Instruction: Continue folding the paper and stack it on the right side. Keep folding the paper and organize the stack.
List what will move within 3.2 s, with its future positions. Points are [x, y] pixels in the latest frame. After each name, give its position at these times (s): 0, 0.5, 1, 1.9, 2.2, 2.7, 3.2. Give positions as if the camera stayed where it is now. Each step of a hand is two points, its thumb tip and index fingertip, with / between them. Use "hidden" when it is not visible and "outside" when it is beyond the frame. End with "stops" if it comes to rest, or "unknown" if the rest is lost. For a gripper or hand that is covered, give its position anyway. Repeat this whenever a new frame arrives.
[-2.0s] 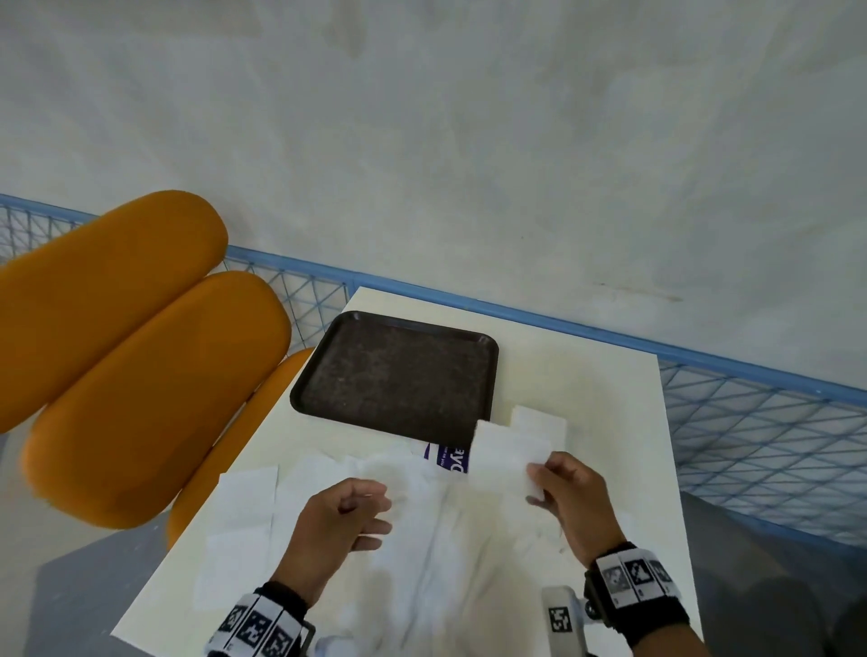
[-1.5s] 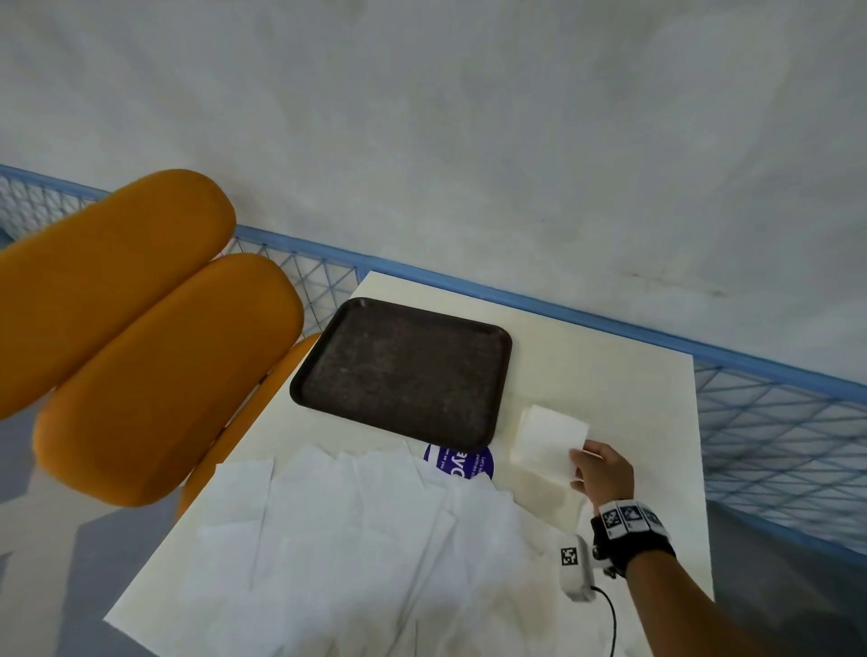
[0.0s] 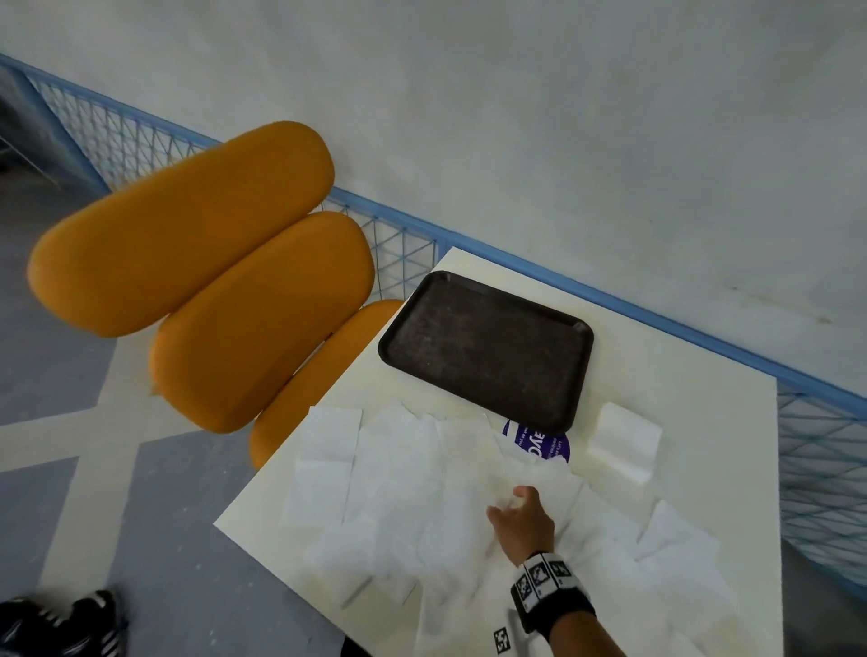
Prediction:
white paper napkin: [477, 531] [476, 515] [475, 492] [435, 458] [444, 461] [487, 484] [525, 473]

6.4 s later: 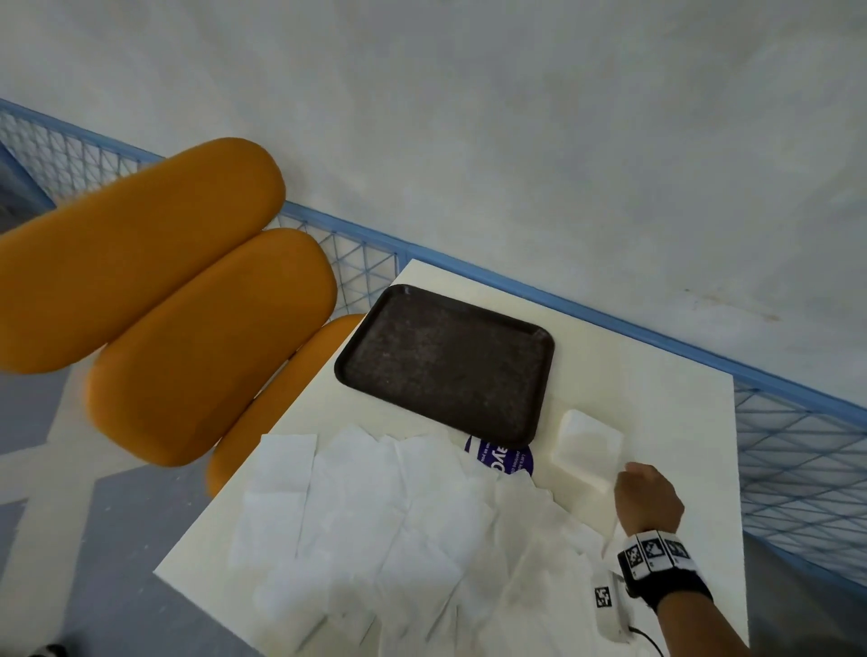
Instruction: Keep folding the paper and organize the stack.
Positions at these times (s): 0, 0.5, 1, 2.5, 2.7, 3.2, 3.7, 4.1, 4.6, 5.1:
white paper napkin: hidden [445, 547] [432, 552] [508, 531] [510, 541] [519, 508] [517, 512] [533, 511] [558, 481] [575, 461]
right hand: [623, 476]/[616, 470] [459, 544]/[490, 523] [464, 519]/[474, 530] [542, 522]/[542, 529] [546, 522]/[545, 528] [581, 480]/[575, 498] [562, 508]/[561, 514] [579, 508]/[582, 512] unknown

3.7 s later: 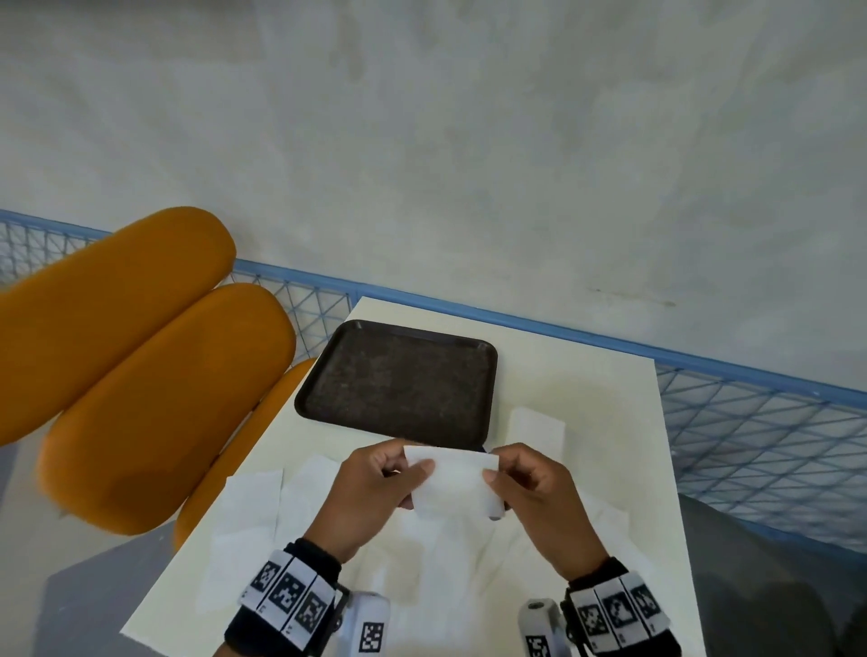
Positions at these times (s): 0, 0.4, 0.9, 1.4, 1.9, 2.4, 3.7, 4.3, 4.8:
white paper napkin: [454, 482] [474, 486] [501, 464] [520, 449] [535, 437] stops
white paper napkin: hidden hidden hidden hidden hidden hidden hidden [348, 472] [298, 521]
left hand: [429, 457]/[428, 465] [420, 480]/[426, 481] unknown
right hand: [491, 472]/[489, 476] [513, 477]/[516, 479] unknown

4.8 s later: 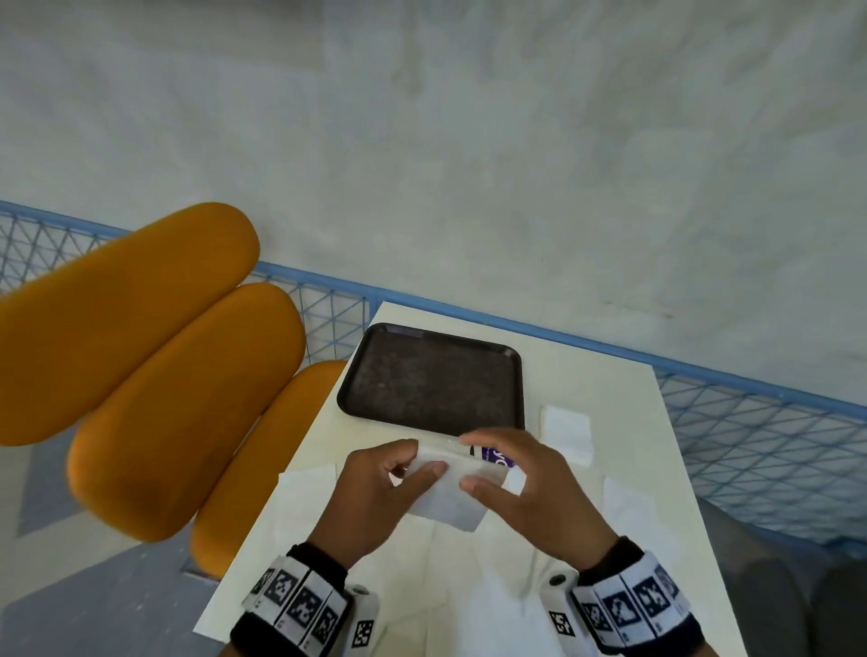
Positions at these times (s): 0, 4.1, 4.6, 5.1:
white paper napkin: [454, 488] [571, 431] stops
white paper napkin: hidden hidden [494, 532] [482, 489]
right hand: [465, 475]/[459, 445] [515, 502]/[514, 475] [513, 515]/[503, 500] [509, 468]/[508, 468]

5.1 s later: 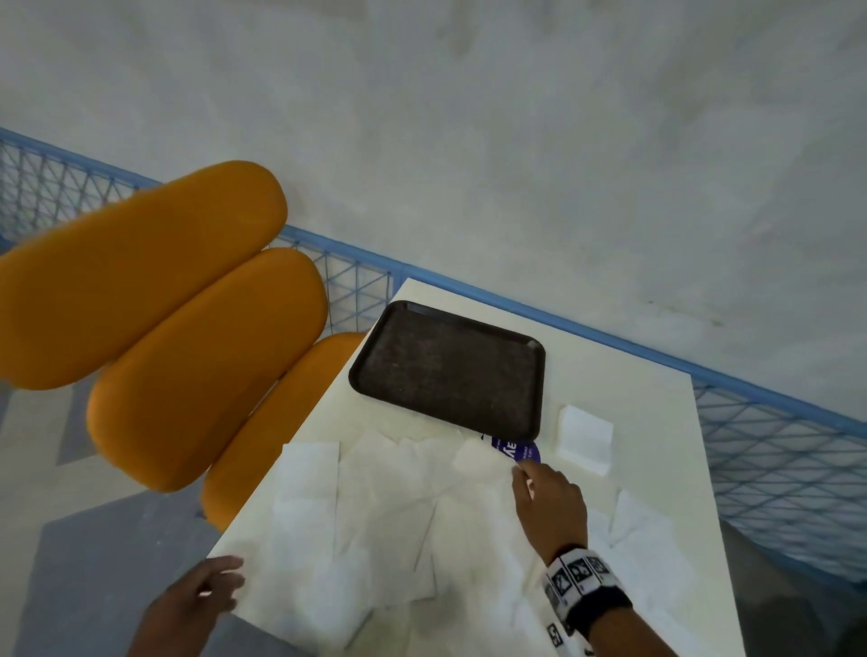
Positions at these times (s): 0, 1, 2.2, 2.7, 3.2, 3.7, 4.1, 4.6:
white paper napkin: [485, 490] [445, 458] [457, 469] [457, 471] [503, 467] [543, 467] [541, 486] hidden
left hand: [239, 568]/[249, 569] [428, 422]/[434, 411] [419, 398]/[438, 404] [454, 425]/[457, 416] [480, 411]/[488, 415] [524, 443]/[523, 430] [482, 492]/[489, 487] unknown
right hand: [516, 472]/[515, 471] [488, 462]/[477, 449] [520, 438]/[492, 444] [476, 430]/[469, 435] [554, 427]/[552, 439] [570, 460]/[580, 475] [583, 470]/[583, 468] unknown

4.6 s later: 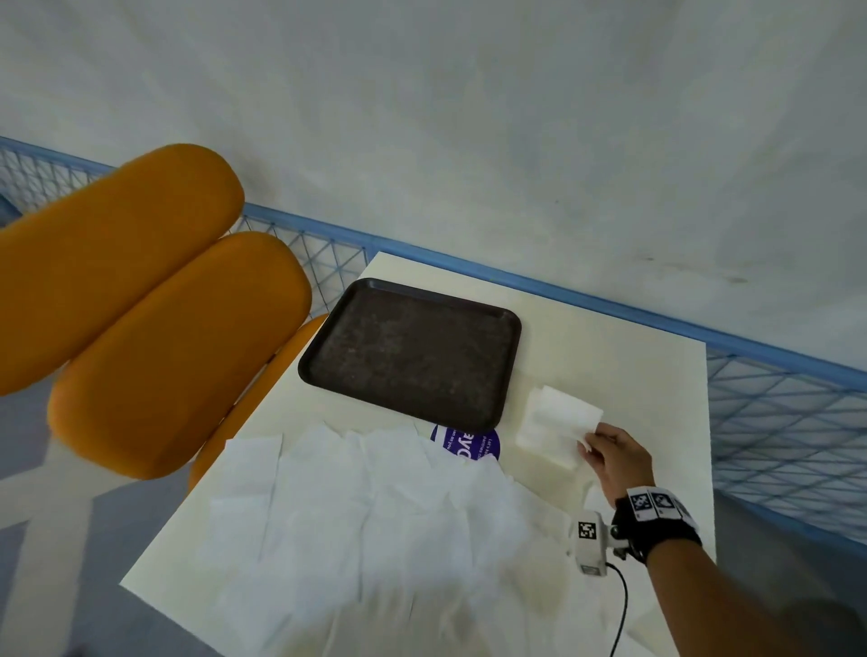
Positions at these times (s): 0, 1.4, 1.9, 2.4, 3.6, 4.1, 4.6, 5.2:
white paper napkin: hidden hidden [435, 556] hidden [282, 504] [318, 494] [340, 508] [371, 477]

